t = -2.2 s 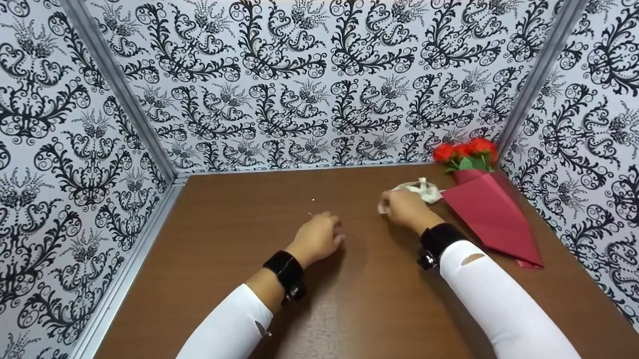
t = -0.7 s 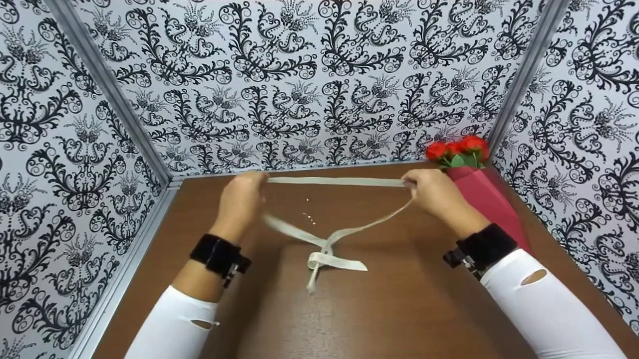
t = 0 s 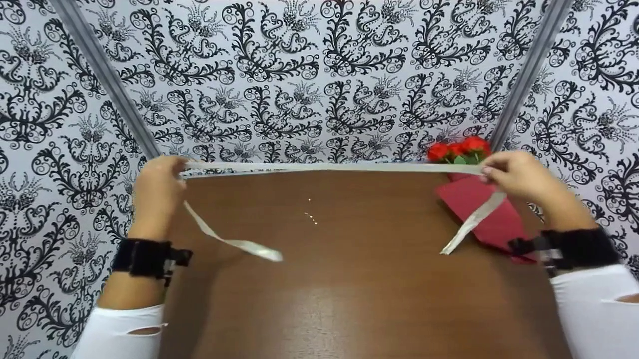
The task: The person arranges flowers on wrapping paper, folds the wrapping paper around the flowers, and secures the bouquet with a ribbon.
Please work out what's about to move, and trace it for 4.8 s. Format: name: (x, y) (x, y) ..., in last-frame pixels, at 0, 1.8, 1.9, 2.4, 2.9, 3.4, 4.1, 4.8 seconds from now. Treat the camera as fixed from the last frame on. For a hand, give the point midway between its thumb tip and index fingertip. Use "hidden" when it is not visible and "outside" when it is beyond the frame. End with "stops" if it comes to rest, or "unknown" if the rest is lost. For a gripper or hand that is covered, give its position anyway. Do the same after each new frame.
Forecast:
cream ribbon: (334, 167) hidden (340, 240) stops

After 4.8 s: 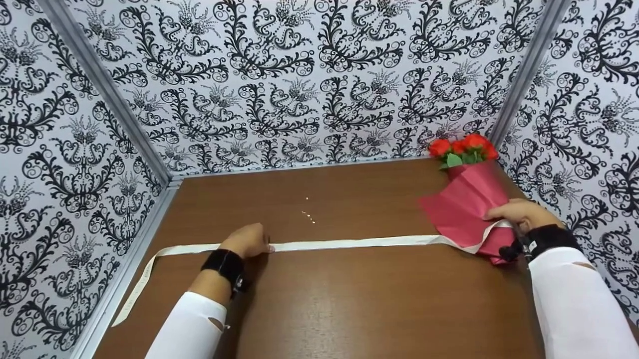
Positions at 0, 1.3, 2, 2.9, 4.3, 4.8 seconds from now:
red rose bouquet in red wrapping paper: (470, 195) (486, 144) (397, 187) (353, 197) (355, 191) (357, 192)
left hand: (269, 254) (270, 254) (349, 227) (338, 194) (328, 197) (352, 210)
right hand: (493, 218) (483, 173) (401, 211) (353, 226) (356, 215) (355, 216)

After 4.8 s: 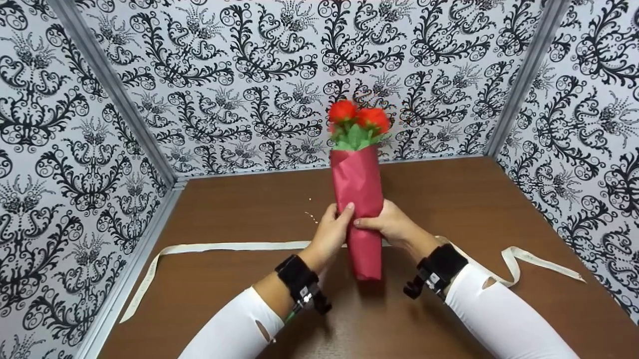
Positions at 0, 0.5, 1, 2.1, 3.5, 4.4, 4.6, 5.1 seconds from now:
red rose bouquet in red wrapping paper: (359, 190) (348, 195) (345, 211) (339, 220) (336, 220) (343, 224) stops
cream ribbon: (295, 245) (295, 245) (295, 245) (295, 245) (295, 245) (379, 238) stops
left hand: (354, 209) (352, 211) (352, 231) (337, 236) (329, 230) (313, 250) (309, 250) (301, 239)
right hand: (357, 215) (355, 217) (357, 233) (361, 241) (367, 242) (408, 242) (409, 240) (413, 235)

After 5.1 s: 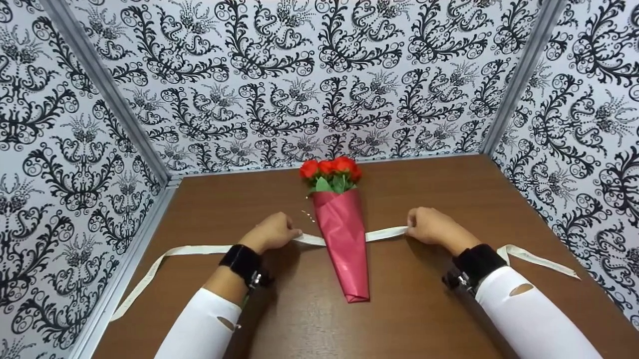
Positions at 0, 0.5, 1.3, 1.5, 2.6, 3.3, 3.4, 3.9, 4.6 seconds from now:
cream ribbon: (379, 234) (378, 226) (366, 214) (363, 213) (346, 214) (343, 214) (343, 214) (345, 213) (349, 220)
left hand: (298, 238) (316, 233) (340, 228) (343, 225) (350, 215) stops
right hand: (411, 233) (400, 214) (366, 204) (361, 205) (355, 212) (348, 225) (349, 224) (347, 220) (349, 219)

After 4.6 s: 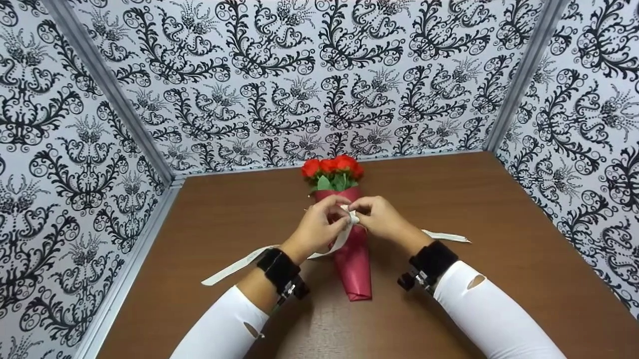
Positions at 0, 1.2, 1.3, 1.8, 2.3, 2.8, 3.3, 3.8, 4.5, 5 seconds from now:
left hand: (351, 214) (348, 222) (347, 222) (339, 233) (342, 249) (329, 255) (341, 250) (354, 225) stops
right hand: (350, 217) (355, 212) (356, 212) (358, 211) stops

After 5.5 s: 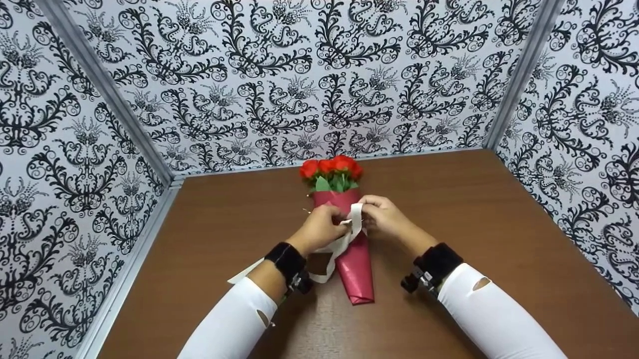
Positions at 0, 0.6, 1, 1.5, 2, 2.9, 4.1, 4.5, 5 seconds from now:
cream ribbon: (354, 222) (355, 224) (355, 224) (356, 224) (354, 225) (349, 225) (334, 236) (337, 238) (345, 242)
left hand: (351, 228) (347, 223) (349, 226) (345, 230) (344, 230) (336, 229) (296, 232) (283, 236) (264, 246)
right hand: (360, 213) (359, 214) (360, 215) (360, 216) (362, 216) (366, 214) (402, 232) (421, 234) (439, 241)

